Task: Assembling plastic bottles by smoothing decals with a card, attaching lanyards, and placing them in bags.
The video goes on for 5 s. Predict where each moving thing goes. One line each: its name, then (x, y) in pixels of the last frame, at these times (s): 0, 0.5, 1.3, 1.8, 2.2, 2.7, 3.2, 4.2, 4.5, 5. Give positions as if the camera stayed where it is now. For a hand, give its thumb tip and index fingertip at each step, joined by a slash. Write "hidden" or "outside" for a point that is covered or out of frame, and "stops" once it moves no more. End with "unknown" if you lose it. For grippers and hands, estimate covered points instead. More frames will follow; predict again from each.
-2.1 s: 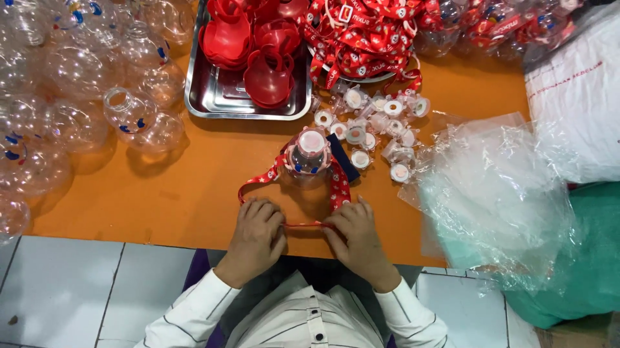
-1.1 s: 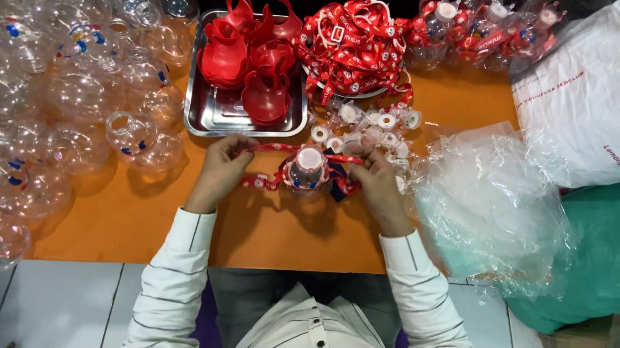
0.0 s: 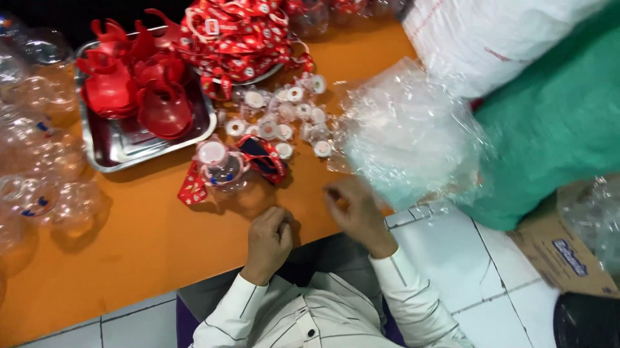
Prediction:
clear plastic bag: hidden hidden (408, 136) (414, 130) (353, 158) (271, 200) (234, 222) (208, 254) (204, 243) (165, 248)
left hand: (281, 221)/(292, 223) (336, 199)/(337, 190) (363, 178)/(364, 177) (364, 178)/(368, 178) (307, 159)/(334, 149) (250, 229)/(247, 195) (213, 238)/(208, 203) (190, 241)/(202, 223) (173, 240)/(186, 233) (144, 238)/(159, 232)
right hand: (325, 198)/(323, 191) (393, 154)/(397, 148) (400, 138)/(414, 111) (434, 122)/(429, 112) (379, 191)/(366, 182) (373, 194)/(382, 167) (294, 162)/(295, 156) (232, 192)/(230, 186) (223, 154)/(223, 161) (183, 183)/(187, 186)

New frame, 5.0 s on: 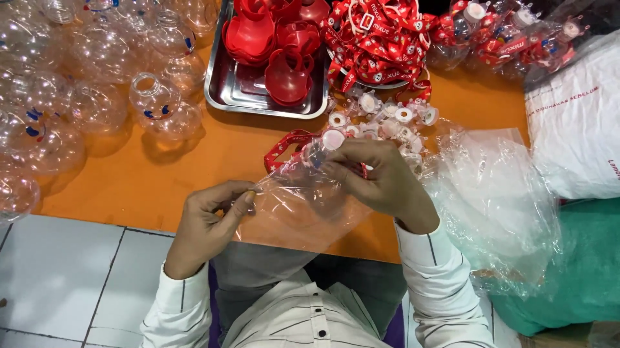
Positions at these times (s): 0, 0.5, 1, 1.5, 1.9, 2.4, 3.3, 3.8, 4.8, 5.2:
clear bottle with red holder and lanyard: (325, 155) (325, 155) (330, 160) (415, 183) (380, 188) (370, 223) (336, 222) (399, 236) (370, 256) (334, 242)
clear plastic bag: (291, 217) (279, 206) (217, 132) (269, 131) (276, 148) (276, 148) (280, 172) (285, 176) (294, 165) (304, 167)
left hand: (252, 192)/(264, 192) (227, 190)/(232, 209) (183, 159)/(198, 162) (235, 150)/(229, 144) (333, 203)/(325, 163) (387, 260)/(370, 173) (304, 156)/(315, 139) (303, 163)/(311, 130) (295, 205)/(302, 197) (307, 206)/(315, 199)
right hand: (322, 164)/(321, 168) (334, 134)/(331, 148) (325, 170)/(336, 137) (454, 198)/(465, 172) (396, 224)/(434, 201) (393, 269)/(382, 170) (348, 245)/(321, 207) (418, 259)/(382, 201) (384, 293)/(357, 223) (357, 267)/(338, 196)

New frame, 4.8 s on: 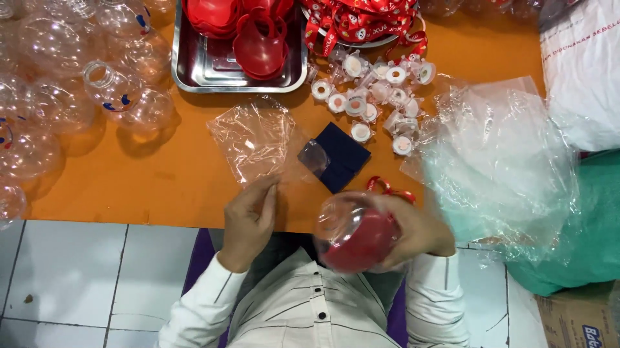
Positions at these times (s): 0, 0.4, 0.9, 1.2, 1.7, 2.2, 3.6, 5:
clear bottle with red holder and lanyard: (358, 235) (323, 222) (331, 209) (333, 210) (331, 211) (332, 206) (332, 190) (298, 179)
clear plastic bag: (263, 145) (273, 147) (278, 146) (278, 144) (289, 143) (297, 139) (314, 120) (265, 129)
left hand: (273, 188)/(280, 179) (285, 188)/(294, 179) (295, 193)/(307, 178) (300, 203)/(308, 184) (301, 200)/(305, 181) (310, 197)/(316, 188) (325, 215)/(302, 141) (310, 230)/(249, 122)
right hand: (367, 276)/(335, 203) (340, 249)/(319, 174) (336, 229)/(335, 182) (329, 231)/(327, 180) (330, 238)/(334, 193) (323, 233)/(338, 180) (327, 219)/(355, 161) (366, 192)/(367, 134)

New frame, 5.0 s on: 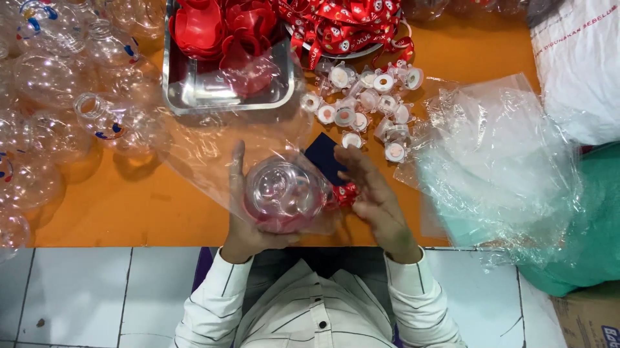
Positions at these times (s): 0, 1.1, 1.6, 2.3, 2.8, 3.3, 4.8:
clear bottle with red holder and lanyard: (285, 195) (292, 197) (297, 203) (292, 199) (317, 180) (336, 169) (343, 169)
clear plastic bag: (247, 150) (258, 168) (270, 185) (257, 175) (321, 151) (362, 126) (377, 125)
left hand: (298, 247)/(233, 142) (309, 239)/(248, 148) (311, 241)/(254, 155) (326, 231)/(273, 151) (328, 215)/(277, 143) (298, 182)/(293, 168) (299, 174)/(301, 173)
right hand: (351, 205)/(350, 148) (333, 199)/(331, 186) (351, 197)/(344, 158) (342, 187)/(327, 181) (325, 218)/(340, 157) (339, 200)/(353, 153) (342, 198)/(368, 150)

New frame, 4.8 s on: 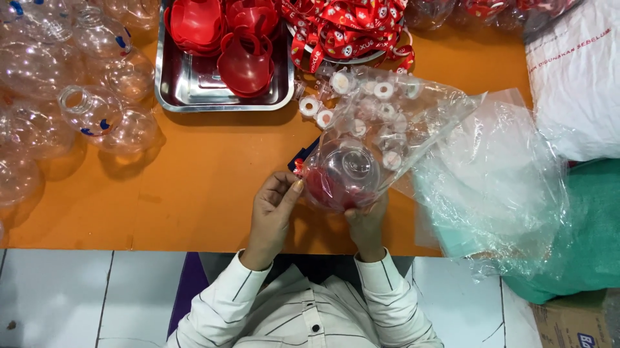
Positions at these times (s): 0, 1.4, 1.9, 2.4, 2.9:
clear bottle with red holder and lanyard: (342, 177) (333, 176) (331, 173) (337, 167) (336, 165)
clear plastic bag: (378, 135) (346, 146) (343, 142) stops
left hand: (298, 182)/(299, 180) (343, 221)/(324, 145) (337, 226)/(312, 119) (335, 217)/(326, 131) (336, 210)/(329, 147)
right hand: (341, 208)/(367, 159) (320, 212)/(352, 152) (335, 213)/(353, 167) (331, 199)/(351, 162) (331, 205)/(353, 155)

